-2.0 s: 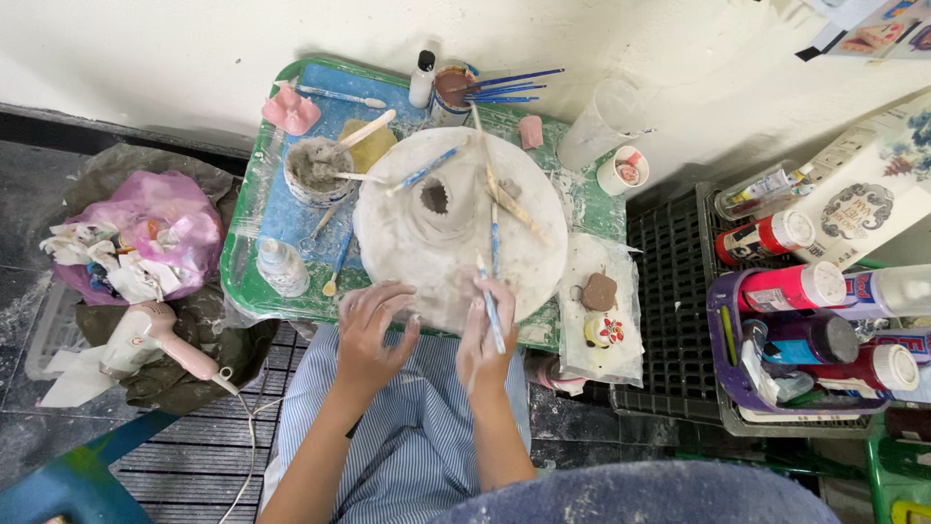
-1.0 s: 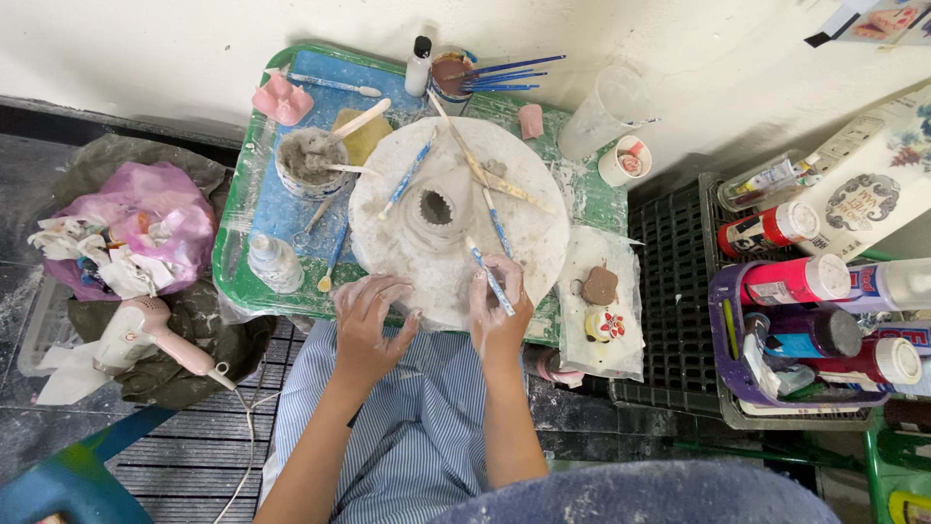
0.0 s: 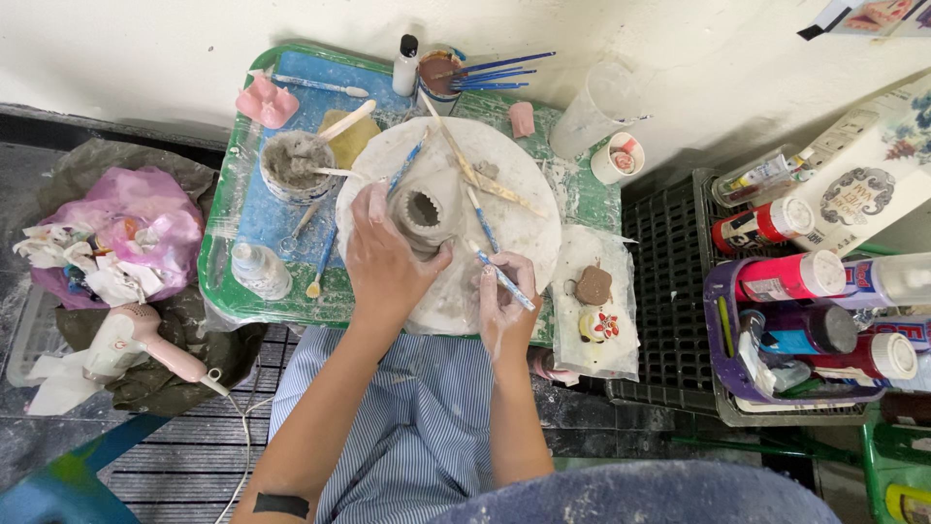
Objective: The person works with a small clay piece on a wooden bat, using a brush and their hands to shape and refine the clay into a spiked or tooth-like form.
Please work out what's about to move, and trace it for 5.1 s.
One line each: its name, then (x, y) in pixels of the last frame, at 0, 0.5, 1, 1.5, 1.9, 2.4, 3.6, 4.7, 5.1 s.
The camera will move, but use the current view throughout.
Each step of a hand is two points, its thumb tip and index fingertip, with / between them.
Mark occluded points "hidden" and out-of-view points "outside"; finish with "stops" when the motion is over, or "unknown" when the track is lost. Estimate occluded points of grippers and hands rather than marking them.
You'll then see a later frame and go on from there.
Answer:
left hand: (448, 243)/(384, 185) (446, 240)/(399, 188) (444, 237)/(409, 193) (447, 250)/(402, 185) (446, 254)/(396, 177) (443, 259)/(395, 176) (420, 259)/(369, 189) (427, 266)/(386, 194) (431, 262)/(389, 192)

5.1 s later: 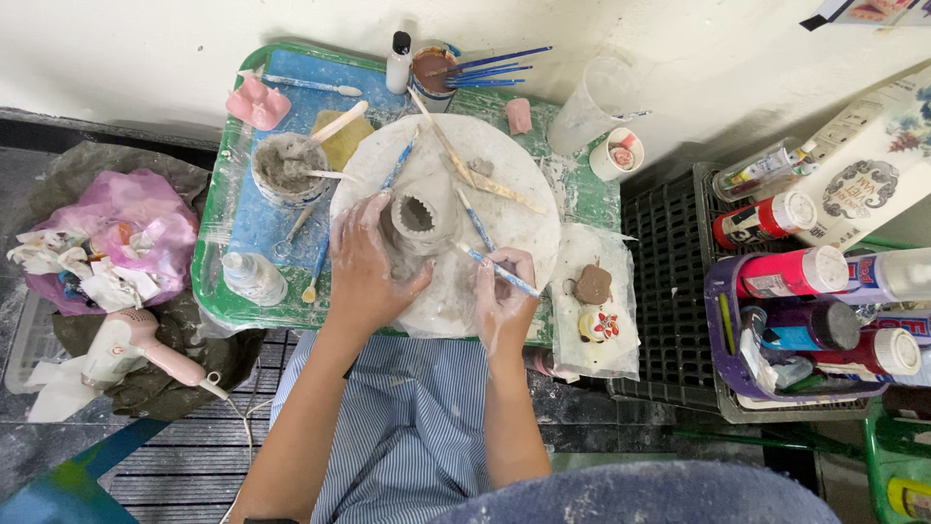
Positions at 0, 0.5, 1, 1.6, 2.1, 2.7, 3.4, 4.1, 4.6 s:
toothed gray clay piece: (420, 220) (420, 218) (419, 217) (420, 218) (420, 218) (420, 219) (420, 219) (424, 184) (424, 184)
blue-handled sculpting tool: (499, 269) (487, 278) (467, 289) (483, 293) (465, 275) (487, 264) (492, 243) (521, 280) (533, 315)
left hand: (428, 265)/(384, 195) (428, 263)/(383, 193) (430, 263)/(381, 192) (429, 263)/(382, 194) (430, 264)/(380, 195) (433, 265)/(379, 197) (430, 265)/(380, 196) (401, 248)/(355, 191) (378, 311)/(351, 272)
right hand: (484, 262)/(492, 258) (473, 272)/(481, 265) (455, 281)/(465, 273) (471, 274)/(473, 262) (449, 283)/(455, 262) (443, 265)/(476, 246) (446, 247)/(480, 225) (483, 267)/(507, 254) (499, 306)/(521, 297)

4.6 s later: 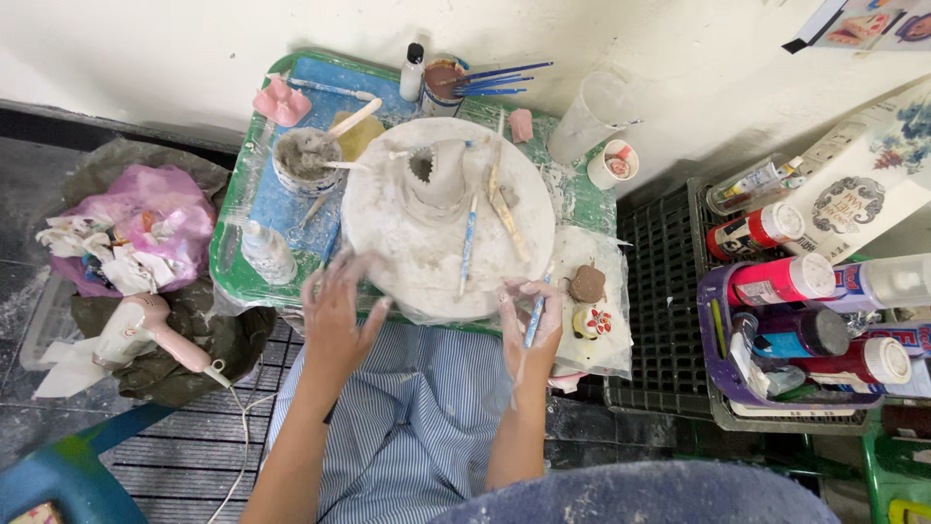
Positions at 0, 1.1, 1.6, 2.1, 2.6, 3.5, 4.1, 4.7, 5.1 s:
blue-handled sculpting tool: (537, 309) (515, 274) (520, 295) (468, 263) (465, 258) (462, 262) (471, 263) stops
left hand: (387, 299)/(364, 260) (396, 279)/(378, 250) (421, 293)/(409, 263) (437, 261)/(419, 231) (448, 261)/(429, 212) (448, 265)/(427, 214) (436, 269)/(417, 233) stops
right hand: (504, 300)/(525, 291) (493, 254)/(514, 251) (509, 266)/(504, 254) (459, 259)/(469, 249) (456, 255)/(465, 247) (452, 257)/(460, 251) (463, 260)/(472, 252) (466, 260)/(474, 251) (471, 257)/(479, 247)

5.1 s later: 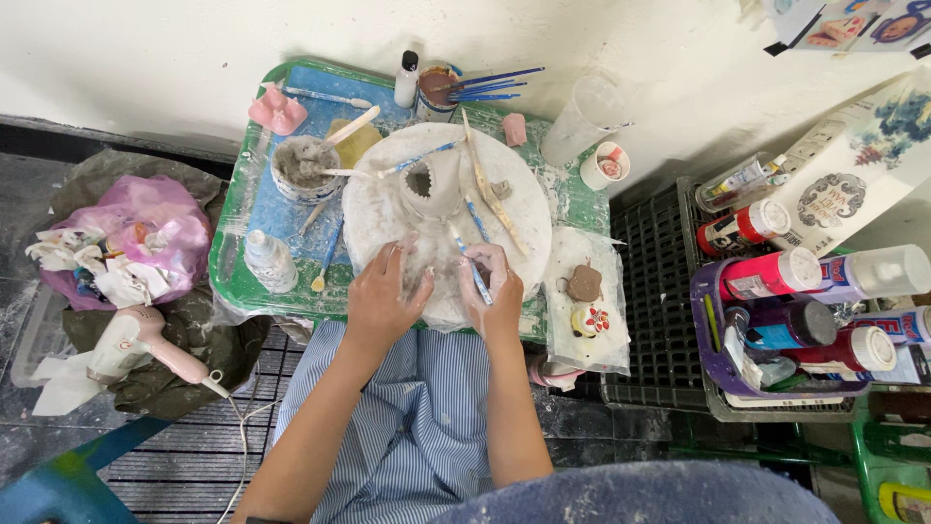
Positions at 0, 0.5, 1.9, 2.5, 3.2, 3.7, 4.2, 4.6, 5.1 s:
toothed gray clay piece: (429, 188) (429, 188) (429, 188) (429, 188) (429, 188) (436, 170) stops
blue-handled sculpting tool: (470, 265) (474, 266) (500, 216) (501, 209) (499, 205) (522, 240) stops
left hand: (429, 272)/(411, 235) (427, 271)/(409, 234) (419, 234)/(387, 190) (418, 232)/(386, 191) (419, 233)/(386, 190) (445, 222)/(395, 170) (428, 218)/(386, 174) (443, 219)/(398, 173) (430, 217)/(376, 170)
right hand: (464, 262)/(472, 251) (465, 261)/(473, 250) (494, 219)/(492, 210) (498, 207)/(498, 206) (494, 201)/(494, 199) (519, 236)/(519, 233) stops

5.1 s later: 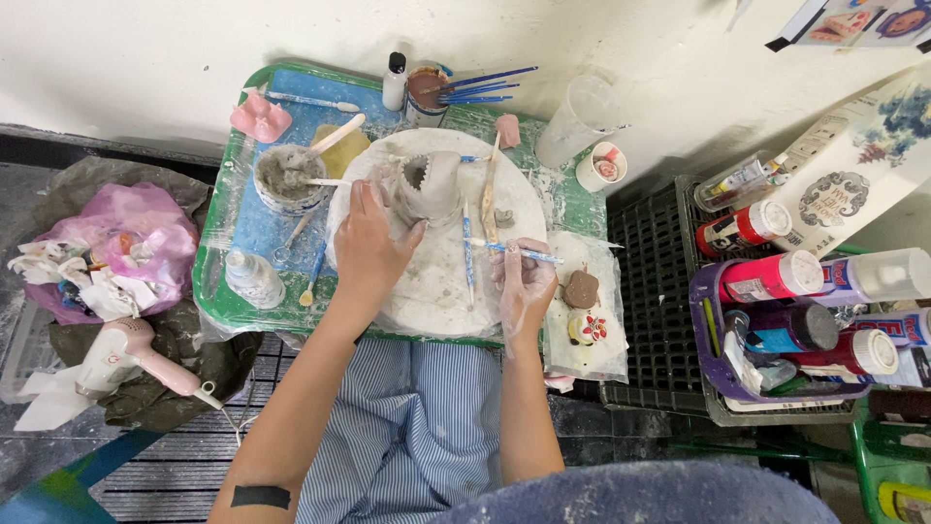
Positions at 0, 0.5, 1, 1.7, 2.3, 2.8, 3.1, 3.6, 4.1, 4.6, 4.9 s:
blue-handled sculpting tool: (516, 250) (515, 250) (516, 249) (479, 264) stops
thin blue paintbrush: hidden hidden hidden hidden hidden hidden hidden (618, 101) (684, 124) (694, 135) (683, 139)
clay-stained dark blue paintbrush: hidden hidden hidden hidden (616, 114) (641, 109) (628, 110) (628, 100) (628, 91) stops
left hand: (423, 226)/(367, 181) (424, 227)/(381, 183) (414, 230)/(385, 189) (412, 266)/(396, 235) (449, 291)/(445, 260) (450, 291)/(451, 254) (452, 294)/(454, 253) (451, 294)/(456, 266) stops
right hand: (511, 247)/(513, 243) (510, 247)/(511, 242) (509, 248)/(511, 244) (506, 236)/(511, 226) (628, 116)/(636, 100) (680, 85)/(682, 108) (649, 84)/(653, 85) (650, 84)/(640, 79) (748, 127)/(744, 119) (748, 147)/(747, 138) (740, 150)/(737, 146)

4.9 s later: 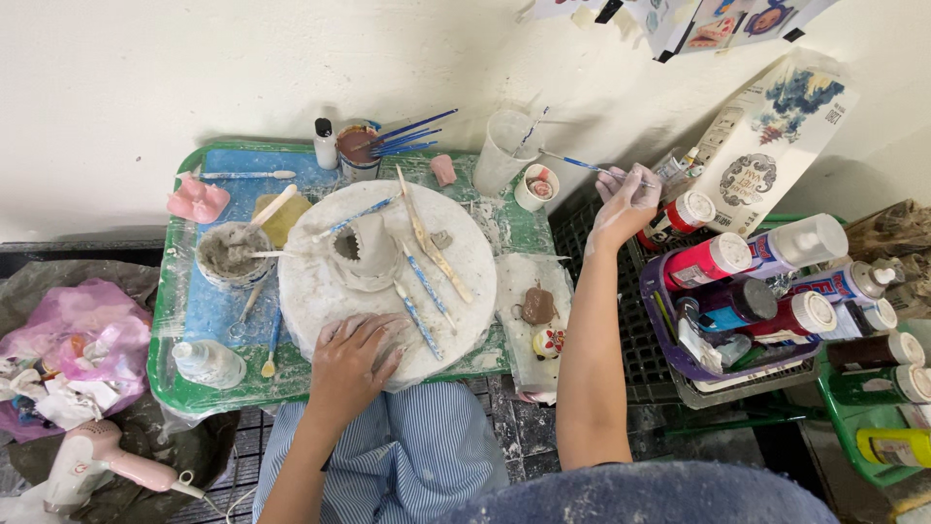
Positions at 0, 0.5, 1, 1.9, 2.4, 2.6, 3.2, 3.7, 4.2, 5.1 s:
thin blue paintbrush: (589, 166) (472, 290) (437, 325) (426, 320) (432, 297) (437, 301) (449, 308) (449, 306) (450, 306) (431, 289)
left hand: (399, 351)/(395, 322) (369, 322)/(340, 308) (361, 307)/(317, 297) (365, 308)/(320, 300) (363, 308)/(320, 301) (363, 308)/(318, 301) (368, 300)/(304, 284) (363, 303)/(309, 291) (362, 301)/(310, 290) (353, 300)/(308, 291)
right hand: (639, 169)/(636, 165) (534, 287)/(525, 278) (466, 343)/(466, 332) (464, 327)/(460, 318) (466, 298)/(461, 287) (478, 299)/(474, 289) (500, 308)/(493, 299) (503, 306)/(496, 298) (495, 304)/(495, 296) (450, 284)/(459, 276)

